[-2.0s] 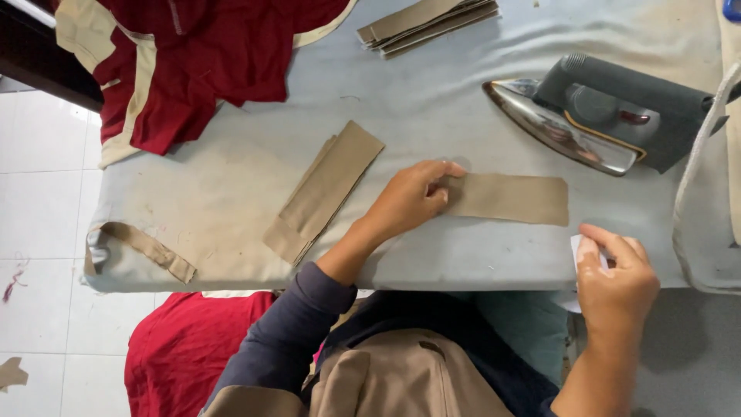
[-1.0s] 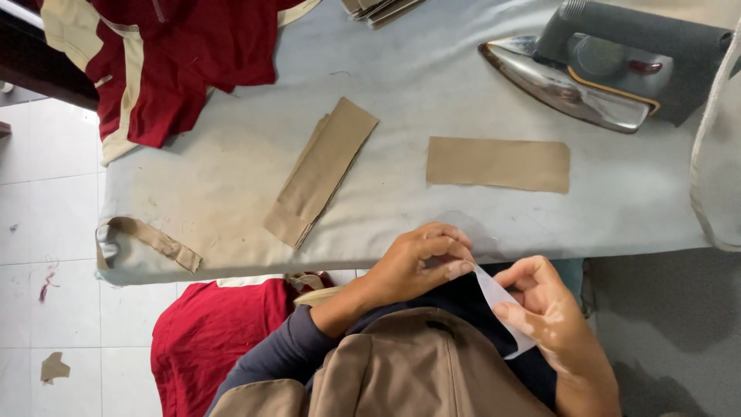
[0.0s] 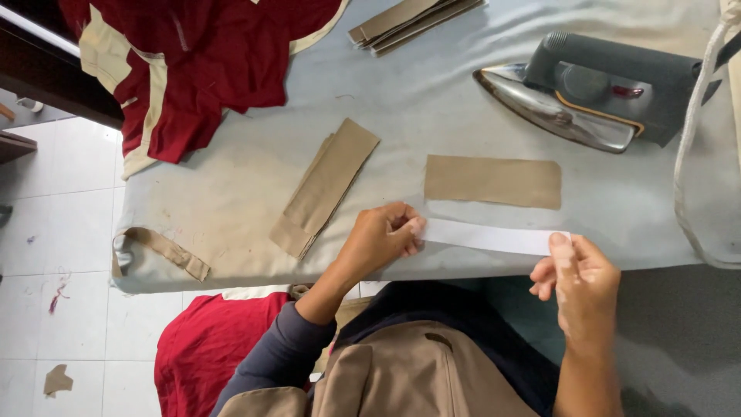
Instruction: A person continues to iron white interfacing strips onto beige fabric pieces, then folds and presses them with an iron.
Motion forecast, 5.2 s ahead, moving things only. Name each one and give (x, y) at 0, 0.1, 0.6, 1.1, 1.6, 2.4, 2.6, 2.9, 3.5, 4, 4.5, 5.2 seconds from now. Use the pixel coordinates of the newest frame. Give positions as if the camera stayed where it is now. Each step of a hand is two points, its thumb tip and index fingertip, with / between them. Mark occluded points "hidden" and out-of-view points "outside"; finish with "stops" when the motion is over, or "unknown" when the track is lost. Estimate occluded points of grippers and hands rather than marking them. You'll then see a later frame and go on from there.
white interfacing strip: (492, 239) (488, 236) (488, 224) (460, 315) (494, 191) (493, 190) (491, 190) (492, 191) (493, 193) (493, 190) (461, 190) (434, 187)
gray electric iron: (596, 90) (596, 90) (596, 90) (596, 90) (596, 90) (596, 90) (596, 90) (596, 90) (596, 90) (608, 112) (604, 205) (564, 199)
left hand: (419, 223)/(419, 235) (421, 220)/(422, 228) (401, 203)/(407, 207) (386, 313)/(390, 320) (420, 181)/(412, 189) (418, 179)/(412, 187) (418, 181)/(414, 187) (417, 183)/(411, 189) (422, 184)/(412, 190) (421, 182)/(410, 189) (421, 185)/(409, 191) (412, 181)/(404, 189)
right hand: (555, 236)/(544, 267) (548, 236)/(542, 240) (563, 239)/(546, 237) (510, 343)/(525, 354) (562, 198)/(565, 211) (561, 194)/(568, 209) (557, 195)/(567, 209) (556, 196)/(567, 212) (569, 66)/(628, 15) (574, 63)/(609, 53) (551, 191)/(587, 162) (504, 189)/(542, 183)

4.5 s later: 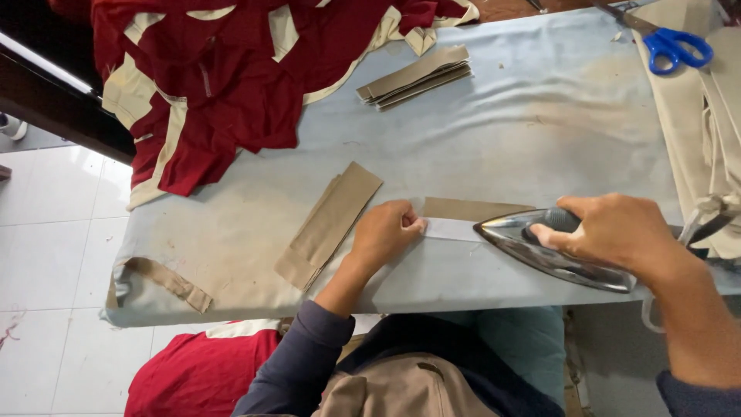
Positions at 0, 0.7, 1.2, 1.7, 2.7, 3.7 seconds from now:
white interfacing strip: (456, 231) (432, 226) hidden hidden hidden hidden
gray electric iron: (579, 246) (546, 240) (513, 231) (515, 232) (513, 221) (515, 219)
left hand: (420, 224)/(410, 230) (413, 221)/(405, 228) (381, 268)/(371, 274) (377, 269)/(369, 279) (374, 267)/(369, 284) (376, 264)/(370, 269)
right hand: (536, 233)/(563, 209) (495, 230)/(527, 226) (454, 228)/(483, 206) (458, 224)/(484, 202) (454, 205)/(487, 191) (513, 269)/(520, 269)

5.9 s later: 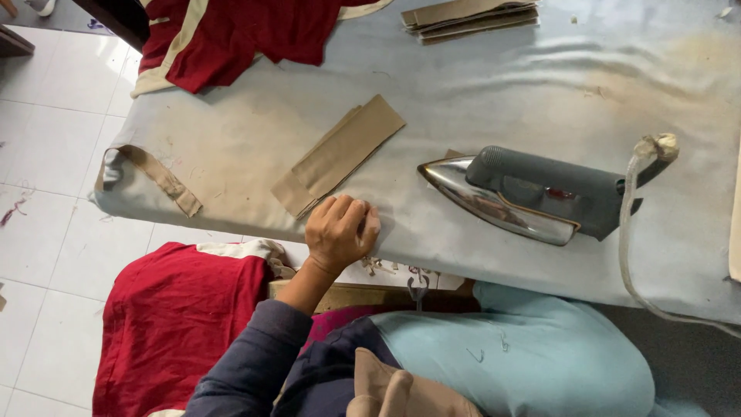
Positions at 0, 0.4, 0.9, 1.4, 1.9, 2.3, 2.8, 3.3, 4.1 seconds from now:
beige fabric piece: (454, 154) (454, 154) (454, 154) (454, 154) (454, 154) (454, 154) (494, 167) (476, 170) (495, 185)
gray electric iron: (530, 193) (530, 193) (535, 194) (529, 198) (552, 201) (580, 187) (631, 112) stops
left hand: (373, 211)/(364, 215) (368, 209)/(361, 220) (366, 210)/(359, 226) (367, 215)/(365, 225) (372, 181)/(370, 191) (452, 135)/(455, 138) (451, 156)/(451, 149) (444, 160)/(454, 161) (430, 192)/(442, 183)

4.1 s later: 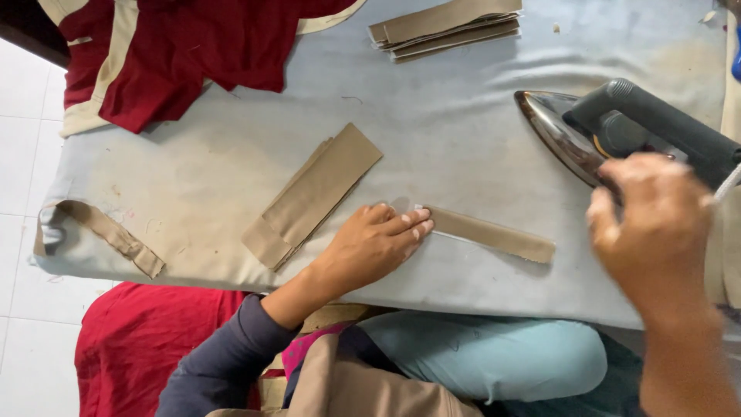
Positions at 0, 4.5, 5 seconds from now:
beige fabric piece: (489, 235) (450, 232) (450, 232)
gray electric iron: (631, 139) (541, 244) (524, 231)
left hand: (419, 234)/(430, 224) outside/(496, 400) unknown
right hand: (600, 196)/(607, 172) (513, 214)/(546, 239) (486, 206)/(523, 229)

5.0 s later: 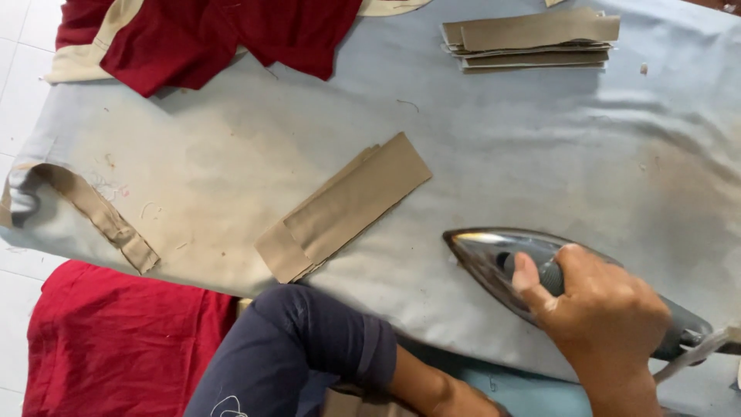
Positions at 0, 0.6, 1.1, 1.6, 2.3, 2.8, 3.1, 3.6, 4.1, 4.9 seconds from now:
beige fabric piece: (468, 261) (468, 261) (468, 261) (502, 268) (514, 272) (571, 95) outside (550, 29) (541, 35) (541, 35)
gray electric iron: (570, 290) (540, 272) (577, 220) (607, 190) stops
right hand: (533, 255)/(572, 290) (537, 243)/(586, 284) (615, 201)/(668, 220) (656, 354)/(652, 340) (638, 346)/(630, 330) (626, 345)/(616, 331) (615, 338)/(609, 326) (604, 328)/(598, 315) (592, 322)/(581, 316) (570, 316)/(561, 299)

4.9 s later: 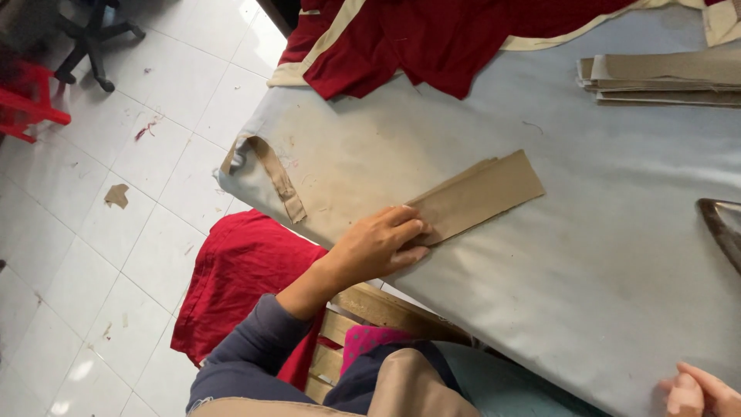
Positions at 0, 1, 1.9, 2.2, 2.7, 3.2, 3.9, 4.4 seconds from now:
beige fabric piece: (469, 202) (473, 223) (577, 287) (671, 327) (669, 326) (658, 321) stops
beige fabric piece: hidden hidden (492, 224) (488, 229) (467, 218) (447, 209) (468, 201) (477, 198)
left hand: (423, 249)/(424, 234) (450, 230)/(447, 248) (534, 313)/(533, 301) (455, 242)/(446, 219) (440, 222)/(432, 215) (409, 218)/(409, 204) (440, 224)/(434, 194) (491, 222)/(502, 187)
right hand: (690, 384)/(681, 364) (678, 371)/(675, 369) (610, 348)/(651, 318) (724, 379)/outside (739, 387)/outside (739, 383)/outside (734, 382)/outside (719, 382)/outside

